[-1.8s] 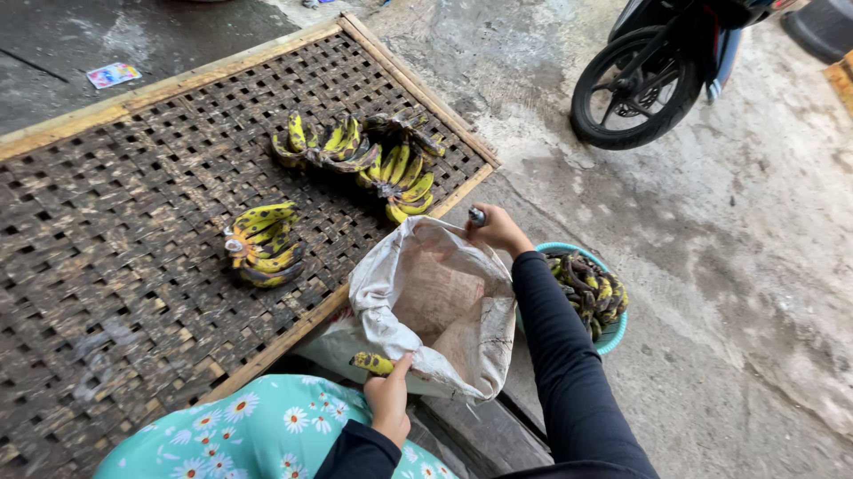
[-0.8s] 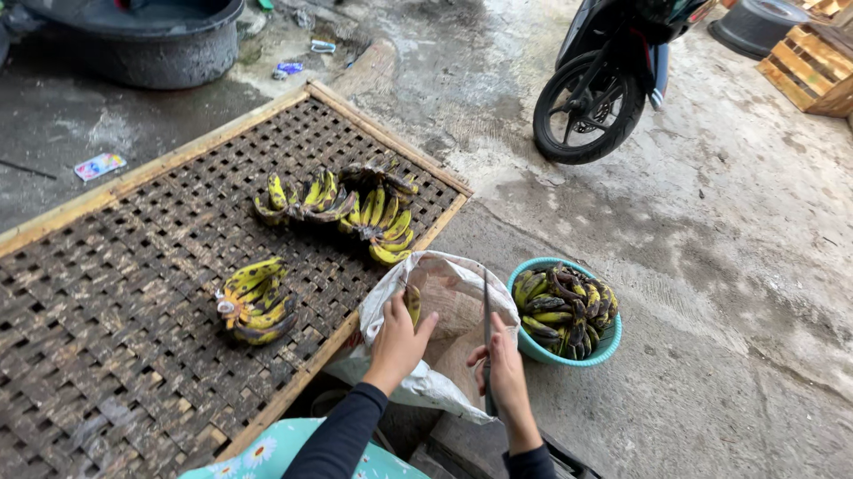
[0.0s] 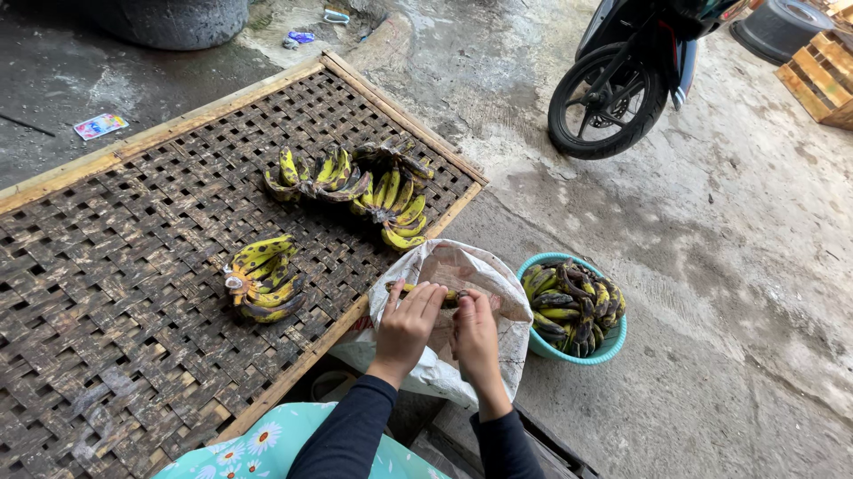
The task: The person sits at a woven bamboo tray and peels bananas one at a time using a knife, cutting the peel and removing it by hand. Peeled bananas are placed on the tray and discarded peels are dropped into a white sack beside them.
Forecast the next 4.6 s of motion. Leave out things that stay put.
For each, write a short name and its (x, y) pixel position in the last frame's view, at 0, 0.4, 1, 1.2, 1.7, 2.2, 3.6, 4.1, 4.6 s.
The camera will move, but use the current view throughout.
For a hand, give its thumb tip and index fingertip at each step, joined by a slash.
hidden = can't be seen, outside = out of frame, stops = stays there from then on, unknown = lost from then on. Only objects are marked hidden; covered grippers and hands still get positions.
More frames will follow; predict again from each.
kitchen knife: (477, 329) (468, 330) (403, 320) (400, 320) (430, 336) (462, 354) (467, 281) (489, 292) (492, 296)
small banana: (429, 293) (394, 267) (412, 293) (409, 294) (436, 320) (424, 272) (426, 296) stops
banana peel: hidden hidden hidden hidden hidden hidden (439, 298) (453, 292) (435, 331)
left hand: (434, 305)/(440, 288) (377, 272)/(384, 253) (392, 275)/(409, 285) (396, 274)/(406, 284) (423, 310)/(445, 287) (430, 288)/(424, 257) (404, 276)/(426, 275) (426, 292)/(432, 281) (417, 291)/(427, 280)
right hand: (467, 297)/(456, 291) (479, 320)/(461, 328) (425, 340)/(423, 297) (427, 338)/(421, 302) (476, 265)/(467, 251) (450, 313)/(450, 270) (449, 299)/(450, 312) (481, 297)/(474, 297) (477, 305)/(471, 305)

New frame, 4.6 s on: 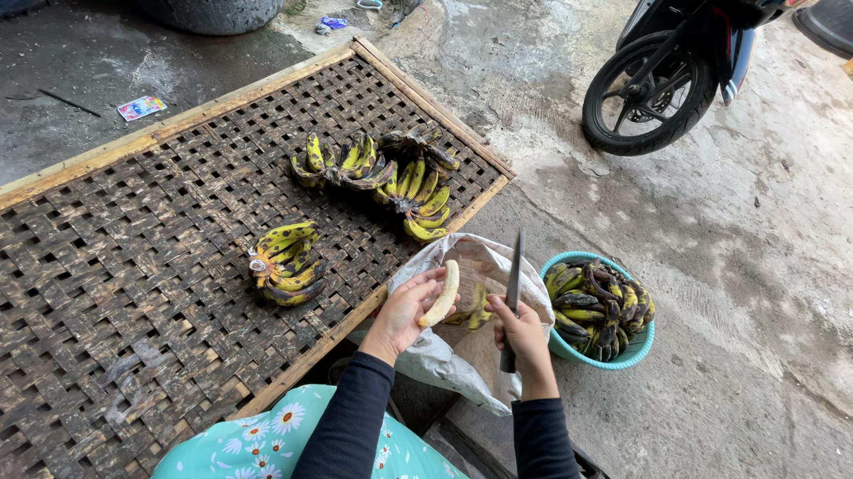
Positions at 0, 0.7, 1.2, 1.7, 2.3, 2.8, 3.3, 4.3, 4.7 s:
kitchen knife: (513, 293) (506, 267) (522, 263) (558, 245) (559, 254) (392, 333) (422, 274) (363, 316) (364, 314)
small banana: (444, 295) (464, 294) (498, 288) (515, 279) (505, 273) (320, 270) (346, 281) stops
left hand: (436, 283)/(447, 273) (454, 284)/(457, 285) (488, 291)/(491, 287) (458, 310)/(460, 304) (477, 283)/(463, 265) (314, 253)/(321, 241) (355, 248)/(352, 241) (327, 247)/(348, 244) (326, 247)/(345, 246)
right hand: (497, 301)/(490, 300) (474, 286)/(479, 283) (493, 295)/(502, 284) (520, 275)/(531, 270) (511, 273)/(519, 271) (395, 322)/(393, 284) (383, 300)/(387, 286) (388, 338)/(374, 301) (387, 337)/(376, 300)

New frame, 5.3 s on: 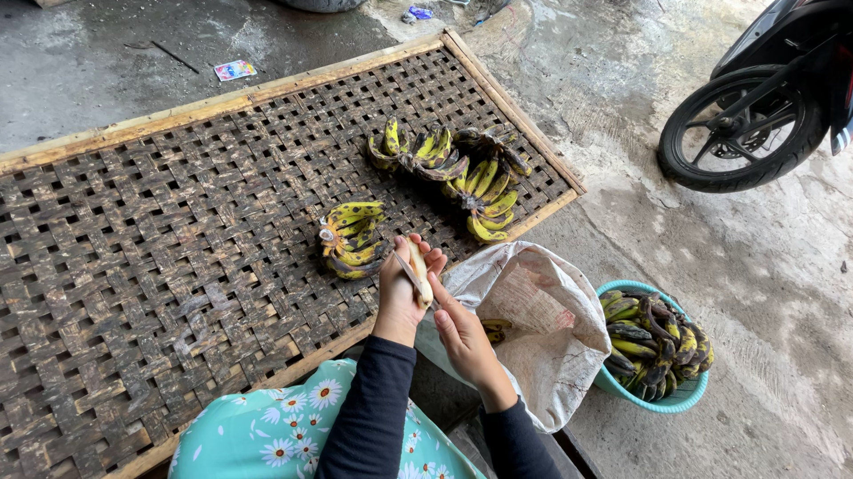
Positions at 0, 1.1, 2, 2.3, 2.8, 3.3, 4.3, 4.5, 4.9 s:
kitchen knife: (414, 279) (415, 237) (329, 197) (322, 209) (338, 198) (517, 246) (534, 290) (550, 294) (533, 330)
small banana: (418, 270) (431, 279) (136, 321) (130, 348) (105, 370) stops
small banana: hidden hidden hidden hidden (345, 223) (450, 243) (515, 285) (513, 287) (464, 248)
left hand: (396, 235)/(416, 240) (420, 247)/(433, 240) (151, 331)/(132, 330) (142, 356)/(118, 355) (237, 265)/(207, 260) (451, 234)/(448, 230) (511, 290)/(520, 269) (510, 290)/(523, 273) (459, 248)/(453, 228)
right hand: (436, 312)/(432, 275) (439, 283)/(438, 247) (350, 218)/(344, 202) (348, 226)/(350, 214) (351, 224)/(364, 221) (491, 268)/(505, 245) (541, 293)/(532, 285) (567, 290)/(534, 314) (549, 317)/(522, 322)

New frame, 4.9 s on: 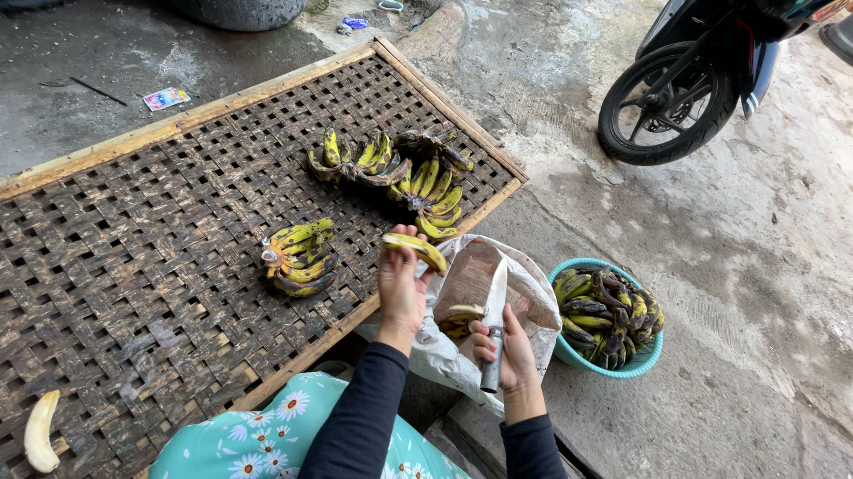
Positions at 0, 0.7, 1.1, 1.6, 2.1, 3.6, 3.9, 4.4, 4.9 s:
kitchen knife: (494, 319) (440, 294) (441, 284) (522, 280) (492, 264) (589, 282) (503, 302) (408, 318) (405, 315)
small banana: (416, 249) (433, 252) (434, 249) (455, 304) (464, 274) (456, 312) (423, 296) (399, 285) (398, 284)
banana peel: hidden hidden hidden hidden hidden (536, 268) (462, 324) hidden hidden
left hand: (410, 249)/(403, 230) (436, 255)/(440, 245) (438, 259)/(441, 246) (452, 294)/(473, 289) (466, 289)/(466, 271) (459, 316)/(470, 276) (414, 253)/(428, 259) (373, 255)/(395, 255) (369, 250)/(391, 253)
right hand: (508, 304)/(483, 313) (457, 323)/(458, 282) (459, 316)/(459, 280) (527, 284)/(520, 261) (470, 277)/(468, 270) (562, 279)/(558, 277) (503, 303)/(506, 285) (425, 347)/(421, 308) (423, 344)/(416, 306)

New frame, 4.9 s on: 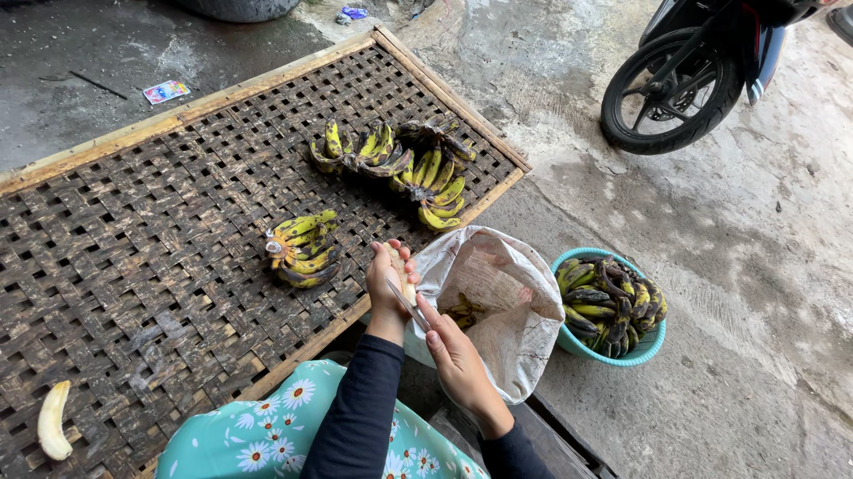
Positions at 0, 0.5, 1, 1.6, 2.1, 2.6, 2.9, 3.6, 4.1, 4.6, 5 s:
kitchen knife: (409, 305) (403, 287) (399, 266) (384, 234) (360, 201) (331, 180) (268, 215) (321, 193) (497, 207) (486, 240) (476, 267)
small banana: (401, 274) (406, 278) (409, 279) (401, 267) (165, 295) (83, 372) (26, 426) stops
small banana: (308, 222) (308, 222) (308, 222) (308, 222) (308, 222) (311, 223) (328, 224) (380, 225) (431, 227) (450, 254) (454, 256)
left hand: (372, 241)/(394, 244) (379, 243)/(399, 248) (394, 251)/(406, 253) (390, 233)/(410, 223) (198, 273)/(189, 266) (52, 399)/(20, 400) (229, 278)/(212, 267) (294, 260)/(273, 271) (423, 249)/(432, 218) (468, 266)/(471, 246) (467, 275)/(470, 259)
right hand: (427, 334)/(420, 296) (424, 319)/(419, 285) (423, 303)/(418, 271) (416, 281)/(418, 244) (344, 219)/(359, 201) (331, 215)/(342, 206) (289, 226)/(297, 217) (320, 223)/(343, 224) (452, 225)/(467, 237) (491, 289)/(511, 249) (476, 287)/(502, 255)

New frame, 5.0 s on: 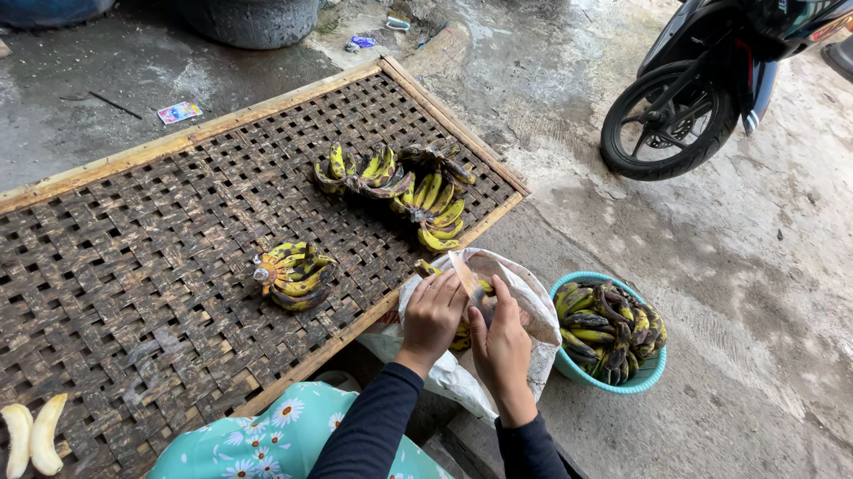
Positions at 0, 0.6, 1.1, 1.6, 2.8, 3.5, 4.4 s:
kitchen knife: (473, 289) (497, 290) (495, 326) (504, 301) (502, 327) (506, 278) (490, 261)
small banana: (450, 277) (455, 282) (433, 263) (444, 281) (450, 293) (462, 281) (450, 282)
left hand: (464, 297)/(468, 280) (465, 296)/(474, 279) (423, 267)/(427, 240) (424, 271)/(444, 267) (438, 284)/(450, 275) (456, 287)/(464, 277) (463, 288)/(450, 276)
right hand: (473, 309)/(499, 277) (503, 289)/(488, 293) (505, 309)/(489, 323) (486, 315)/(491, 278) (507, 314)/(504, 301) (477, 283)/(477, 284) (462, 270)/(461, 267)

